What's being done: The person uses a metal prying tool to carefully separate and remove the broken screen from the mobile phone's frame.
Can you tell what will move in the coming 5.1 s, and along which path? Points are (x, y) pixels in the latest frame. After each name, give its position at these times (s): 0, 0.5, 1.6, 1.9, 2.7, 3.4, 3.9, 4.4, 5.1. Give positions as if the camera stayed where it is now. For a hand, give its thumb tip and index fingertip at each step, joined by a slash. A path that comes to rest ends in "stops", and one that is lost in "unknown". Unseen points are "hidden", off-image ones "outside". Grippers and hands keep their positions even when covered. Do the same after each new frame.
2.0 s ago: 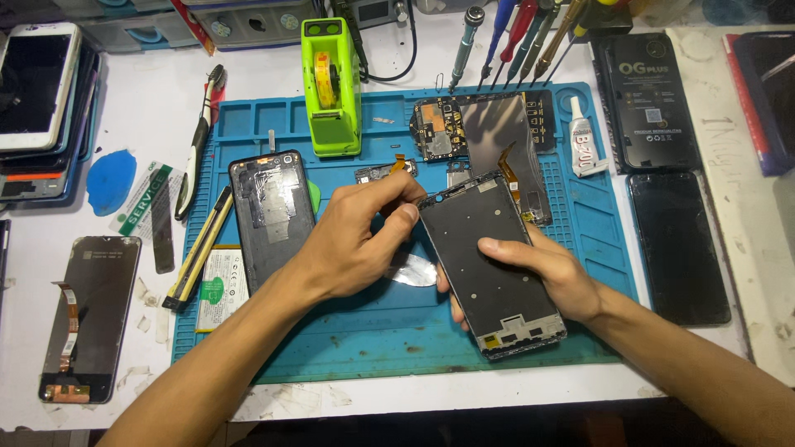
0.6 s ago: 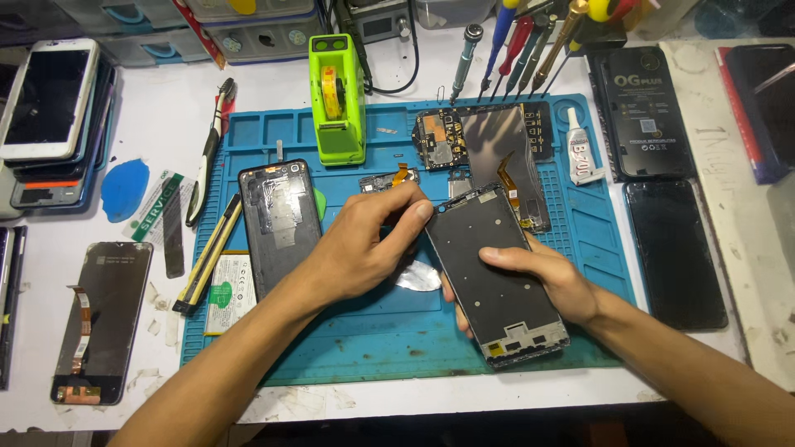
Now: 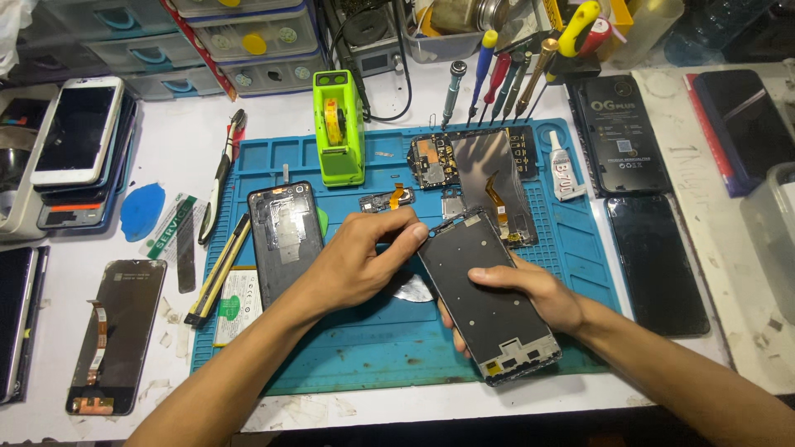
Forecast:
left hand: (418, 225)/(410, 253) (415, 223)/(414, 248) (416, 230)/(419, 246) (420, 230)/(411, 254) (425, 230)/(412, 258) (422, 237)/(413, 266) (423, 240)/(410, 274) (424, 235)/(418, 255) (425, 237)/(409, 267)
right hand: (474, 274)/(443, 280) (472, 268)/(446, 273) (474, 271)/(452, 274) (471, 278)/(451, 282) (464, 279)/(443, 291) (465, 279)/(443, 295) (464, 284)/(441, 300) (464, 278)/(443, 290) (458, 290)/(443, 296)

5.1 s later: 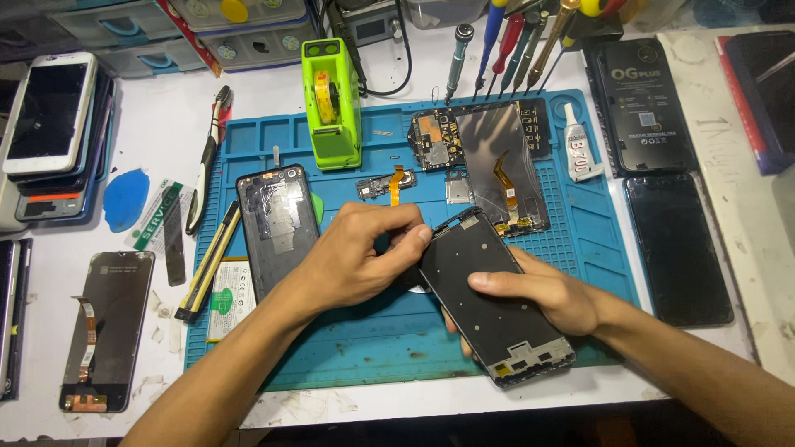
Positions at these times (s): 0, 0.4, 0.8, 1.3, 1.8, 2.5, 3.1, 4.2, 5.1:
black phone frame: (493, 296) (490, 297) (491, 295) (486, 292) (485, 297) (483, 298) (483, 298) (482, 300) (477, 304)
left hand: (428, 226)/(411, 258) (426, 218)/(421, 243) (428, 227)/(413, 253) (423, 217)/(418, 244) (425, 222)/(393, 250) (427, 227)/(387, 254) (429, 219)/(405, 258) (430, 228)/(411, 267) (431, 222)/(418, 241)
right hand: (465, 282)/(448, 288) (461, 284)/(440, 289) (465, 282)/(448, 296) (466, 280)/(427, 244) (466, 282)/(434, 229) (464, 283)/(435, 231) (463, 287)/(427, 221) (457, 295)/(417, 231) (454, 296)/(417, 237)

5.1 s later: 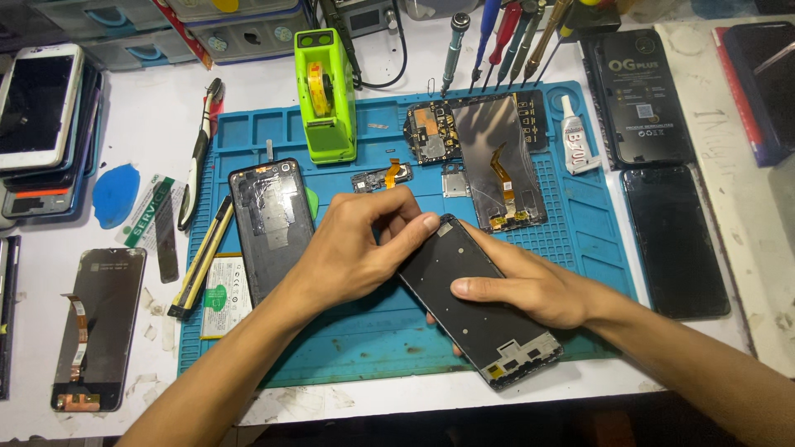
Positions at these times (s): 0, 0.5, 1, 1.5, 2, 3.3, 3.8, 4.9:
left hand: (430, 218)/(418, 237) (428, 225)/(418, 243) (426, 229)/(418, 246) (429, 224)/(413, 245) (429, 221)/(412, 248) (434, 213)/(408, 259) (432, 222)/(413, 254) (434, 226)/(409, 260)
right hand: (454, 293)/(416, 233) (454, 295)/(418, 239) (454, 299)/(418, 243) (453, 301)/(419, 247) (450, 303)/(417, 252) (454, 304)/(421, 262) (454, 304)/(422, 259) (450, 295)/(420, 247)

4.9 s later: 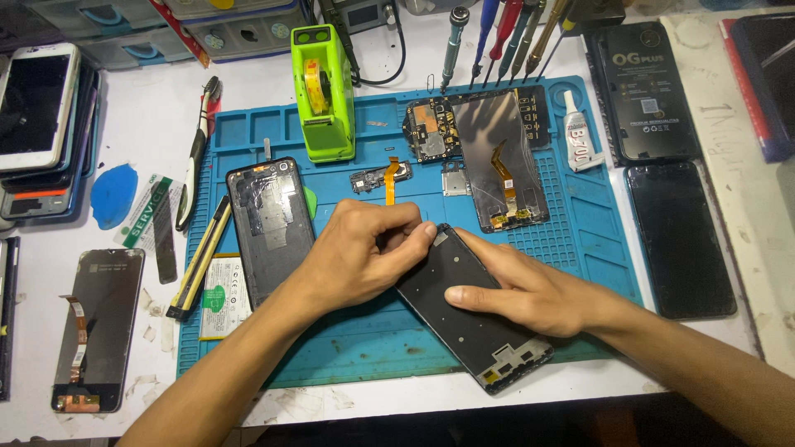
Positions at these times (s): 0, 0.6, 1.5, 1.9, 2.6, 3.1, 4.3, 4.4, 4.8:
black phone frame: (470, 308) (471, 310) (470, 309) (476, 308) (476, 309) (472, 320) (485, 320) (485, 318) (485, 306)
left hand: (432, 223)/(408, 258) (428, 222)/(408, 257) (429, 224)/(408, 259) (427, 209)/(413, 250) (432, 220)/(422, 244) (436, 224)/(420, 258) (413, 195)/(424, 202) (398, 181)/(404, 197) (404, 180)/(421, 149)
right hand: (449, 293)/(419, 244) (452, 299)/(418, 257) (446, 295)/(412, 263) (452, 293)/(419, 262) (452, 293)/(417, 259) (450, 299)/(411, 266) (459, 307)/(423, 287) (459, 304)/(422, 282) (462, 284)/(429, 263)

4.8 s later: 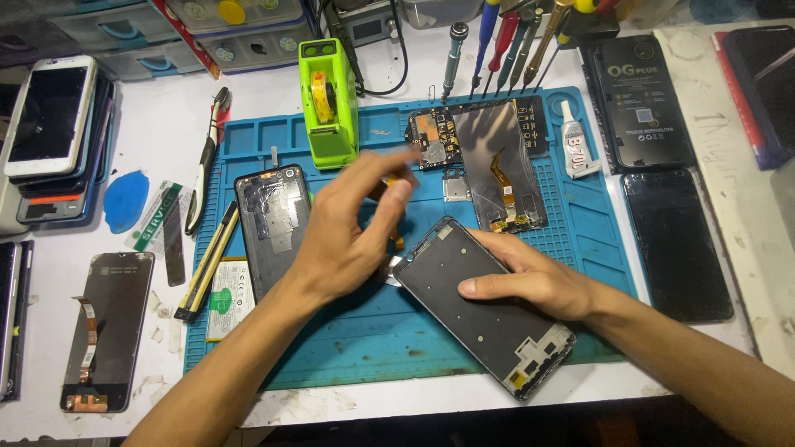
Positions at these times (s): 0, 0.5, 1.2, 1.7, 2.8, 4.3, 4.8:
black phone frame: (483, 308) (457, 178) (538, 193) (534, 197) (526, 201) (510, 225) (516, 216)
left hand: (404, 186)/(421, 157) (367, 157)/(364, 159) (434, 227)/(446, 221) (429, 214)/(439, 229) (421, 206)/(426, 240) (435, 219)/(422, 256) (435, 225)/(440, 233)
right hand: (460, 286)/(428, 267) (612, 178)/(482, 154) (481, 219)/(471, 184) (479, 221)/(466, 192) (473, 227)/(462, 197) (461, 257)/(453, 215) (461, 240)/(456, 187)

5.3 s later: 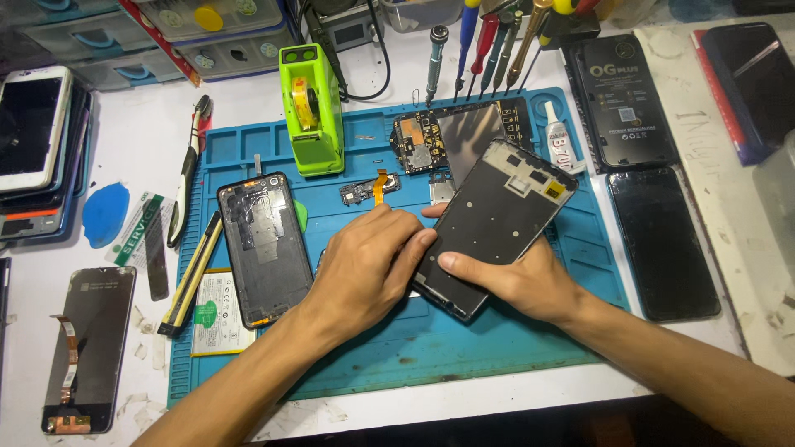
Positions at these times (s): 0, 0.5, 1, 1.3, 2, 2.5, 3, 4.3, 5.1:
black phone frame: (493, 230) (495, 232) (509, 213) (495, 231) (512, 211) (487, 243) (503, 230) (496, 234) (485, 249)
left hand: (431, 232)/(419, 253) (428, 236)/(414, 258) (418, 240)/(426, 238) (430, 234)/(407, 264) (418, 237)/(419, 252) (425, 227)/(403, 270) (426, 241)/(420, 265) (429, 242)/(432, 249) (425, 241)/(424, 256)
right hand: (438, 259)/(434, 208) (440, 260)/(432, 213) (452, 238)/(451, 190) (443, 263)/(435, 216) (455, 237)/(453, 188) (446, 273)/(438, 230) (448, 260)/(444, 208) (448, 264)/(444, 200) (432, 276)/(430, 224)

